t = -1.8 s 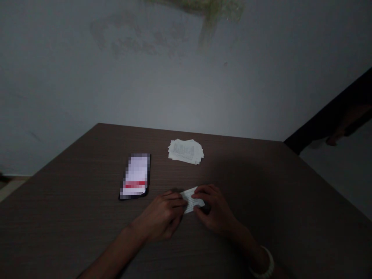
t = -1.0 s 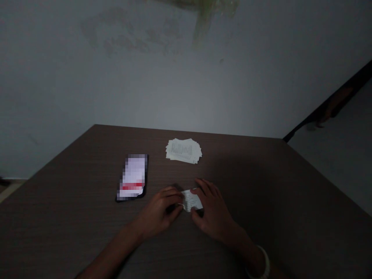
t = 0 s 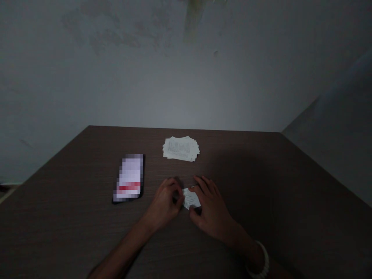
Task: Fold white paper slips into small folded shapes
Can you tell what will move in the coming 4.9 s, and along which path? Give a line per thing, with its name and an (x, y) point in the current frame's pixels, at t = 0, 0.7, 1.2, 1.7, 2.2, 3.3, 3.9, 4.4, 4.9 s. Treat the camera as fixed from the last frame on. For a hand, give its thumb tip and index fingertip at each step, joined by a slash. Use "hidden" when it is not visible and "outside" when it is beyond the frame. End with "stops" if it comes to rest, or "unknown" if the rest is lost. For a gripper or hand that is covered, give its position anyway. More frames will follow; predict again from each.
left hand: (181, 197)/(183, 197) (182, 196)/(184, 198) (182, 197)/(185, 199) (183, 196)/(185, 199) (182, 197)/(185, 199) (177, 215)/(189, 212) (170, 205)/(179, 205) (167, 205)/(176, 201) (165, 207)/(178, 203)
right hand: (195, 208)/(190, 191) (194, 208)/(188, 194) (189, 205)/(185, 201) (191, 206)/(186, 200) (192, 209)/(186, 199) (191, 208)/(187, 199) (191, 208)/(186, 200) (191, 207)/(186, 199) (195, 214)/(177, 202)

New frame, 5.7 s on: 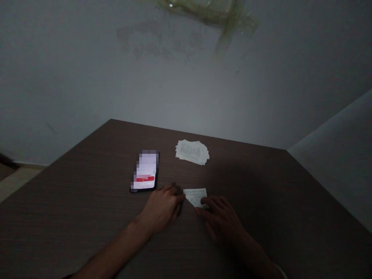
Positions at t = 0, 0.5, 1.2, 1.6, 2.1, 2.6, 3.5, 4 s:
folded white printed paper slip: (196, 198) (196, 197) (196, 197) (195, 197) (195, 196) (196, 198) (195, 195) (190, 184)
left hand: (179, 203)/(184, 201) (179, 203)/(184, 201) (179, 207)/(190, 201) (179, 207)/(192, 203) (178, 204)/(185, 199) (179, 203)/(183, 200) (190, 210)/(192, 199) (183, 190)/(186, 192)
right hand: (206, 221)/(195, 212) (208, 220)/(196, 214) (208, 219)/(196, 215) (209, 219)/(196, 214) (209, 220)/(194, 209) (209, 221)/(200, 218) (202, 191)/(203, 184) (199, 190)/(197, 187)

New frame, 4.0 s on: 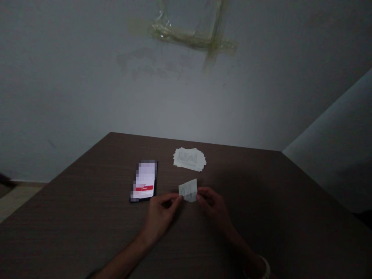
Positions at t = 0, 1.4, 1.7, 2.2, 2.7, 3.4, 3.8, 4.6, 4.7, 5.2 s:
folded white printed paper slip: (188, 191) (191, 209) (191, 210) (192, 210) (192, 210) stops
left hand: (182, 197)/(185, 199) (183, 220)/(190, 223) (181, 220)/(190, 221) (184, 221)/(192, 221) (184, 219)/(191, 221) (185, 216)/(191, 217) (189, 209)/(189, 214) (188, 207)/(191, 210) stops
right hand: (198, 196)/(196, 193) (198, 214)/(195, 211) (200, 219)/(195, 209) (201, 219)/(196, 209) stops

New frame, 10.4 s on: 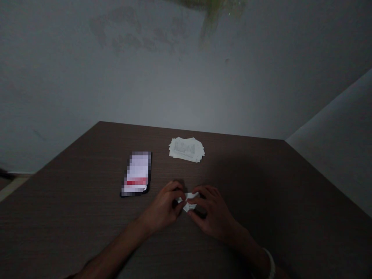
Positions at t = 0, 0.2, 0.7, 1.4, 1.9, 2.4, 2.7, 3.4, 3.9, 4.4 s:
left hand: (184, 202)/(188, 204) (184, 201)/(187, 203) (177, 218)/(188, 218) (176, 221)/(187, 219) (179, 222)/(191, 218) (173, 210)/(179, 208) (172, 209)/(179, 208) (169, 207)/(176, 206) (168, 209)/(178, 206) (169, 212)/(177, 207)
right hand: (192, 212)/(188, 204) (192, 212)/(188, 203) (193, 212)/(188, 203) (195, 214)/(188, 203) (195, 214)/(188, 203) (195, 214)/(188, 203) (196, 214)/(188, 198) (194, 214)/(184, 204) (194, 217)/(181, 205) (203, 227)/(190, 222)

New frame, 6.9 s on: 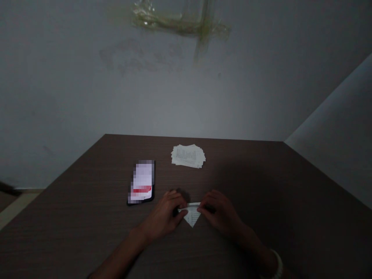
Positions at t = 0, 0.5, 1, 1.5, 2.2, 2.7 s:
left hand: (185, 211)/(186, 212) (183, 212)/(183, 219) (183, 213)/(183, 220) (183, 213)/(184, 220) (185, 217)/(189, 219) (184, 217)/(189, 217)
right hand: (200, 210)/(202, 210) (199, 210)/(197, 213) (200, 216)/(196, 216) (198, 215)/(196, 219) (198, 217)/(195, 218) (199, 215)/(194, 216)

